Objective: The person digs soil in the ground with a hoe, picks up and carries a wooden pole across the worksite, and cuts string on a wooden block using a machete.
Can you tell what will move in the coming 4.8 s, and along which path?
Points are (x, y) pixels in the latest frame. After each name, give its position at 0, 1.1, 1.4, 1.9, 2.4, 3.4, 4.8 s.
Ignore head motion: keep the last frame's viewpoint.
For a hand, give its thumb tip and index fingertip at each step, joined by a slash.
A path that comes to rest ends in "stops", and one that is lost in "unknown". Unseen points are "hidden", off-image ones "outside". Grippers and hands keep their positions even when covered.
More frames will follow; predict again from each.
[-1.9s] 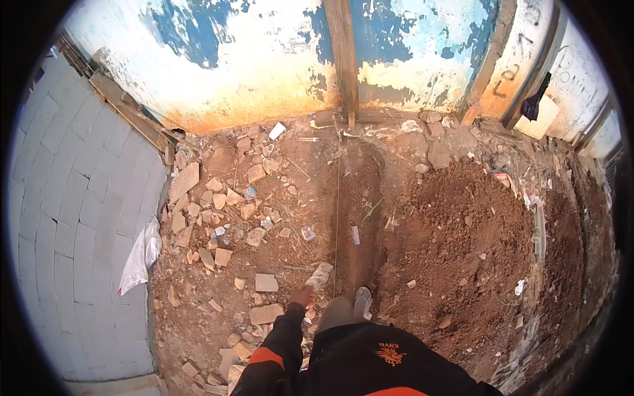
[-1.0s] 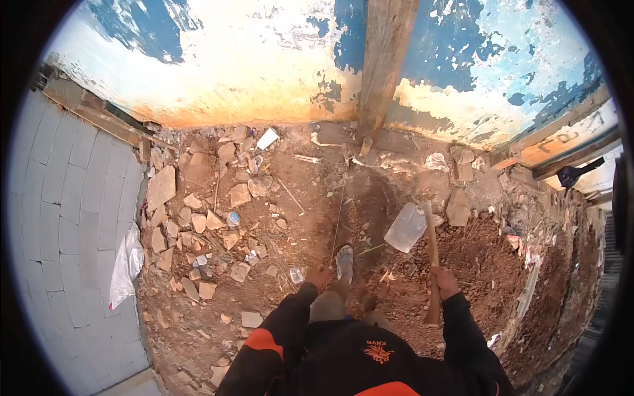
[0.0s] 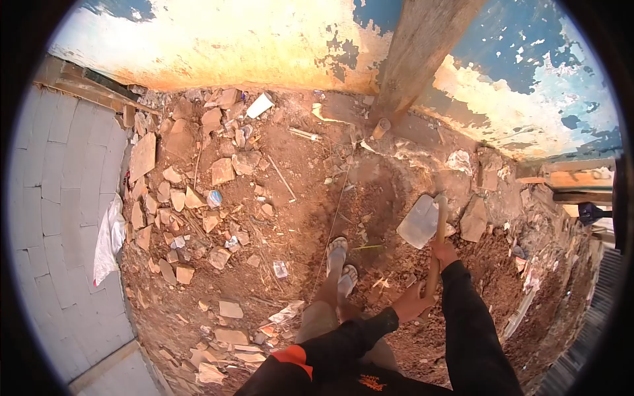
hoe with wooden handle: (439, 238) (386, 190) (411, 198) (405, 206) (401, 203) (383, 191) (398, 212)
left hand: (436, 295)/(429, 282) (353, 259)/(351, 257) (352, 263)/(349, 259) (352, 275)/(349, 271) (351, 272)/(348, 268) (347, 262)/(345, 260) (350, 269)/(347, 268)
right hand: (429, 242)/(432, 248) (363, 208)/(370, 209) (368, 216)/(375, 218) (369, 225)/(374, 228) (367, 225)/(372, 227) (358, 212)/(361, 215) (356, 234)/(359, 237)

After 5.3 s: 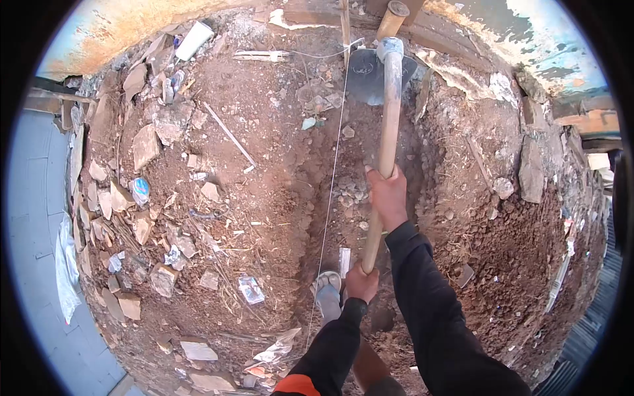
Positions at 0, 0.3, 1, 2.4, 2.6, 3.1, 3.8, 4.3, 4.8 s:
hoe with wooden handle: (389, 139) (488, 151) (441, 158) (395, 160) (449, 169) (392, 190) (410, 178) (396, 180) (376, 166)
left hand: (373, 272)/(368, 267) (367, 257)/(362, 253) (369, 281)/(364, 276) (359, 273)/(356, 269) (368, 278)/(365, 274) (365, 310)/(360, 308) (365, 300)/(360, 297) (363, 289)/(360, 283) (362, 277)/(359, 273)
right hand: (370, 174)/(377, 178) (388, 196)/(394, 202) (382, 217)/(390, 222) (365, 198)/(369, 200) (380, 216)/(386, 222) (365, 232)/(368, 236) (382, 220)/(381, 228) (373, 212)/(371, 221) (362, 193)/(363, 201)

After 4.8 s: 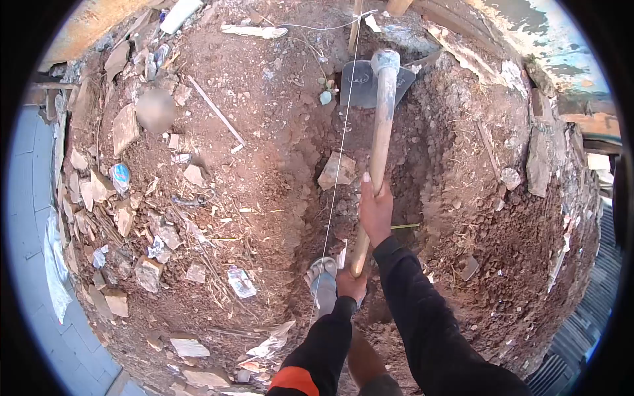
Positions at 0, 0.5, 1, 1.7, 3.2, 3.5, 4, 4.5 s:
hoe with wooden handle: (380, 147) (383, 130) (417, 151) (391, 132) (587, 266) hidden (411, 149) (390, 159)
left hand: (362, 268)/(359, 264) (364, 272)/(358, 270) (369, 301)/(361, 298) (363, 272)/(357, 268) outside outside/(414, 395) (388, 294)/(377, 290) (379, 304)/(367, 299)
right hand: (368, 176)/(368, 185) (368, 144)/(369, 157) (394, 203)/(392, 209) (379, 157)/(377, 166) (578, 312)/(574, 300) unknown

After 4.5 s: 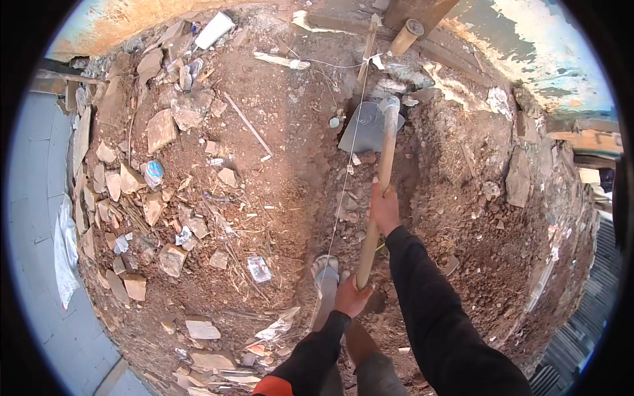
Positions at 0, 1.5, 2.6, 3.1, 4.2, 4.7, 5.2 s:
hoe with wooden handle: (384, 173) (358, 265) (531, 284) (382, 170) (383, 272) (593, 304) (422, 221)
left hand: (373, 285)/(363, 282) (378, 352)/(366, 353) (445, 388)/(437, 375) (370, 279)/(362, 276) (352, 347)/(359, 353) (317, 359)/(318, 363) (419, 350)/(409, 340)
right hand: (376, 181)/(376, 190) (349, 263)/(351, 273) (508, 334)/(514, 324) (373, 178)/(375, 187) (370, 265)/(375, 271) (566, 356)/(572, 343) (412, 245)/(417, 245)

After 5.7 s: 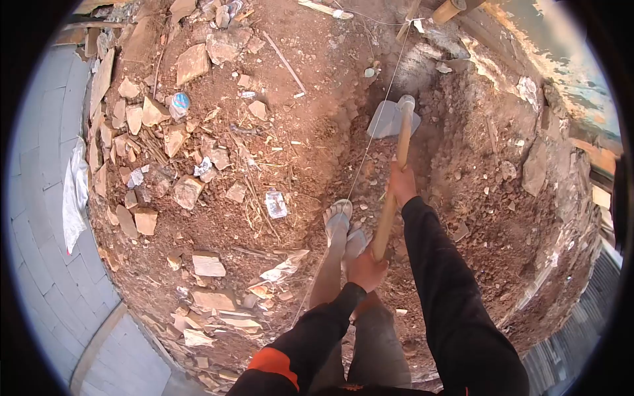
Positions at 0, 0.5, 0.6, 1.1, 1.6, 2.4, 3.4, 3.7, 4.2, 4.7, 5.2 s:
hoe with wooden handle: (401, 160) (369, 227) (366, 227) (478, 252) (581, 327) (395, 161) (368, 239) (453, 261) (564, 367) (553, 302) (592, 163)
left hand: (385, 260)/(374, 255) (363, 315)/(356, 313) (369, 314)/(363, 317) (300, 310)/(301, 316) (276, 303)/(276, 305) (381, 271)/(371, 264) (367, 316)/(367, 320) (292, 310)/(294, 310) (228, 313)/(235, 316) (239, 313)/(247, 313) (237, 212)/(240, 227)
right hand: (392, 160)/(392, 171) (360, 224)/(363, 230) (359, 223)/(362, 229) (481, 281)/(479, 274) (540, 383)/(548, 372) (386, 167)/(389, 170) (359, 234)/(361, 237) (458, 277)/(453, 270) unknown

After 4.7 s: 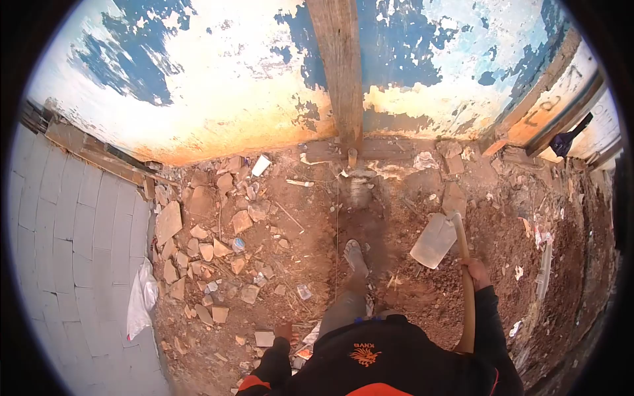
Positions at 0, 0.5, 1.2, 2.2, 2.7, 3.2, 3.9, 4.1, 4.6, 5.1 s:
hoe with wooden handle: (466, 262) (463, 171) (458, 175) (448, 165) (448, 166) (448, 166) (448, 166) (448, 166) hidden hidden
left hand: (289, 320)/(293, 324) (286, 266)/(287, 273) (282, 254)/(287, 264) (282, 284)/(289, 290) (284, 304)/(292, 311) (308, 332)/(315, 340) (294, 340)/(302, 343) (287, 341)/(293, 342) (223, 313)/(227, 312) (189, 309)/(197, 310)
right hand: (462, 259)/(461, 259) (464, 156)/(463, 159) (475, 156)/(472, 153) (435, 129)/(449, 130) (442, 210)/(443, 206) (439, 275)/(437, 277) (390, 264)/(392, 266) (265, 239)/(268, 239) unknown

